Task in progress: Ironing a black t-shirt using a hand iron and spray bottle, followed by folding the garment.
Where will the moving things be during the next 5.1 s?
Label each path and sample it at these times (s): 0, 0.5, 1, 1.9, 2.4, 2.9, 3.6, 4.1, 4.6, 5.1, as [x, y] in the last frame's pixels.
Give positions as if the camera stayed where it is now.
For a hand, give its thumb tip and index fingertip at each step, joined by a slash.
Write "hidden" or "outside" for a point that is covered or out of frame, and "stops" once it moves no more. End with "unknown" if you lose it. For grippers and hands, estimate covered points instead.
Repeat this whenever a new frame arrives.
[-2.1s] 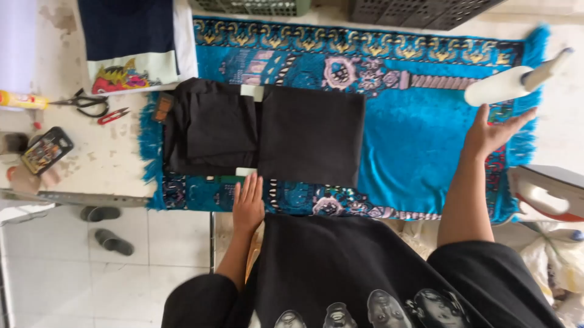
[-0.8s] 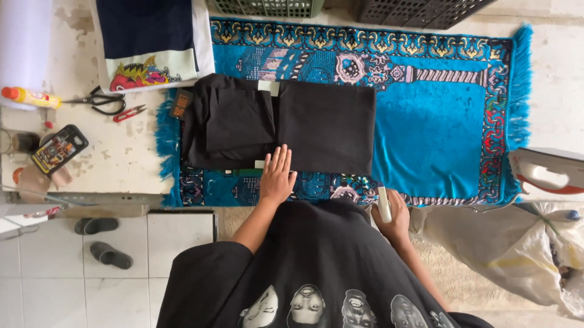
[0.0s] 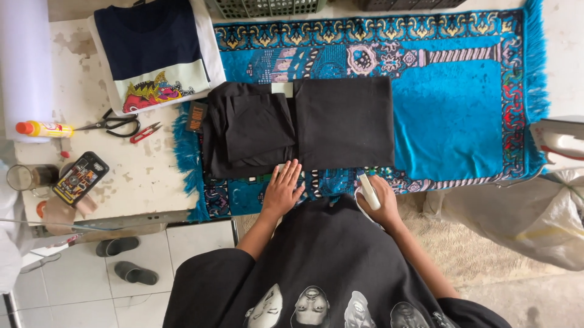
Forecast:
white spray bottle: [367, 195] [355, 206] [376, 192] [362, 195] [387, 206] [458, 154] [468, 138] stops
white and orange iron: [560, 139] [560, 139] [560, 139] [560, 139] [560, 139] [560, 139] [560, 139] [551, 177] [401, 190] [319, 158]
left hand: [305, 186]/[301, 163] [302, 188]/[300, 165] [301, 188]/[300, 165] [303, 188]/[302, 166] [303, 187]/[302, 164] [305, 165]/[297, 161] [298, 166]/[293, 167] [300, 167]/[296, 169] [300, 172]/[297, 171] [293, 175]/[295, 171]
right hand: [360, 195]/[363, 187] [346, 205]/[350, 198] [370, 182]/[380, 177] [351, 198]/[357, 183] [377, 208]/[387, 201] [460, 146]/[481, 132] [551, 140]/outside [571, 174]/[576, 180] [406, 195]/[416, 195] [316, 162]/[323, 147]

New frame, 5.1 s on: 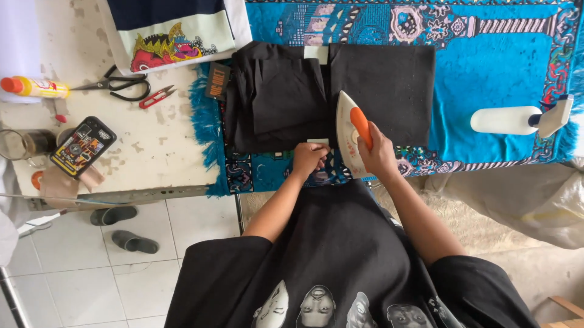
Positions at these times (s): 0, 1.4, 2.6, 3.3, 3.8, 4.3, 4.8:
white and orange iron: [353, 133] [354, 96] [351, 124] [378, 139] [422, 140] [383, 143] [412, 114]
left hand: [327, 151]/[327, 147] [327, 149]/[326, 146] [316, 146]/[321, 152] [325, 139]/[320, 150] [330, 140]/[322, 150] stops
right hand: [358, 139]/[366, 122] [355, 92]/[364, 79] [351, 126]/[365, 112] [379, 143]/[395, 130] [427, 141]/[443, 133] [386, 151]/[400, 136] [419, 115]/[434, 103]

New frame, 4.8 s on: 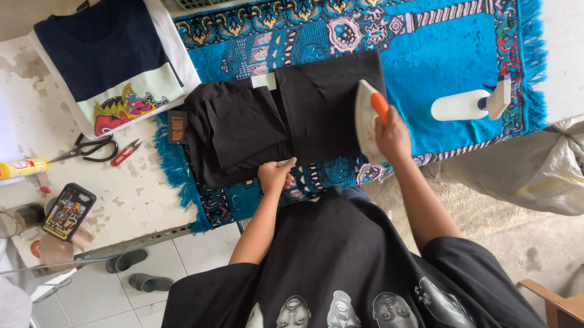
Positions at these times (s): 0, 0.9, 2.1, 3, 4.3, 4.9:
white and orange iron: [371, 118] [366, 107] [335, 108] [387, 83] [372, 103] [325, 93]
left hand: [296, 161]/[291, 172] [296, 160]/[292, 171] [310, 135]/[296, 111] [305, 152]/[295, 130] stops
right hand: [376, 119]/[388, 105] [366, 110]/[377, 94] [336, 113]/[344, 99] [390, 74]/[403, 70] [373, 103]/[388, 91] [322, 92]/[333, 81]

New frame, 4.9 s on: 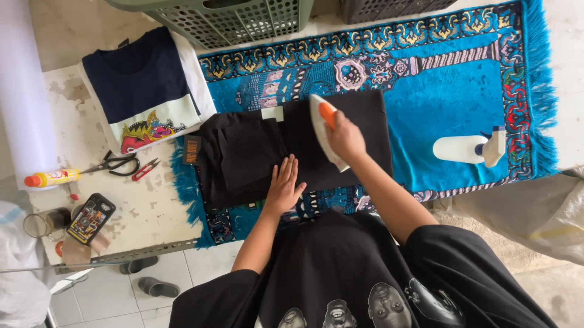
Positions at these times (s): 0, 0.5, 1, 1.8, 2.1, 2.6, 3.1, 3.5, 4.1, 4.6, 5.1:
white and orange iron: [328, 128] [351, 122] [384, 141] [396, 170] [379, 135] [314, 158] [316, 173] [374, 158] [332, 156] [392, 153] [398, 150]
left hand: [306, 183]/[297, 159] [307, 186]/[297, 161] [307, 185]/[297, 160] [307, 185]/[297, 160] [307, 186]/[296, 159] [303, 207]/[302, 187] [299, 210]/[298, 191] [309, 204]/[308, 180] [308, 204]/[307, 180] [329, 168]/[326, 156] [385, 97]/[377, 93]
right hand: [325, 126]/[336, 117] [352, 119]/[367, 109] [383, 138]/[398, 134] [398, 172]/[411, 169] [381, 134]/[393, 128] [313, 159]/[323, 153] [316, 179]/[326, 171] [378, 158]/[391, 155] [333, 157]/[342, 152] [393, 155]/[409, 149] [396, 159]/[408, 156]

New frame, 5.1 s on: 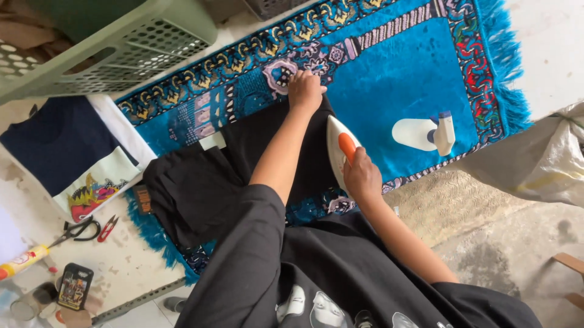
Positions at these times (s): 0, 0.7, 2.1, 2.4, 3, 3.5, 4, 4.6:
white and orange iron: [344, 152] [344, 150] [352, 196] [458, 184] [502, 98] [498, 112] stops
left hand: [326, 88]/[316, 86] [322, 81]/[311, 88] [282, 206]/[272, 184] [276, 223]/[261, 203] [269, 220]/[254, 208] [273, 220]/[254, 208] [275, 221]/[255, 208] [274, 228]/[257, 211]
right hand: [346, 160]/[358, 153] [352, 157]/[359, 156] [356, 216]/[363, 200] [466, 207]/[473, 209] [500, 112]/[528, 117] [472, 143]/[512, 149] [347, 139]/[349, 131] [326, 126]/[335, 121]

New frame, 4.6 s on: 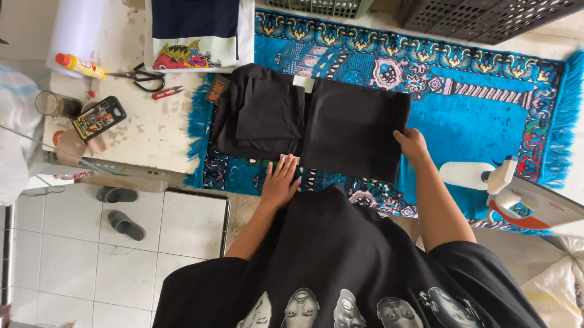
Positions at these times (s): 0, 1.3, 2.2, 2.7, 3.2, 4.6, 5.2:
black t-shirt with cream print: [312, 122] [318, 138] [307, 130] [307, 130] [316, 137] [331, 149] [333, 144]
left hand: [301, 180]/[297, 158] [301, 129]/[306, 126] [276, 124]/[266, 100] [271, 140]/[260, 119] [277, 154]/[273, 144] [313, 116]/[312, 104] [309, 104]/[308, 95]
right hand: [392, 131]/[399, 134] [342, 175]/[357, 157] [311, 183]/[326, 161] [317, 177]/[330, 158] [346, 161]/[359, 159] [368, 124]/[371, 114] [374, 114]/[381, 101]

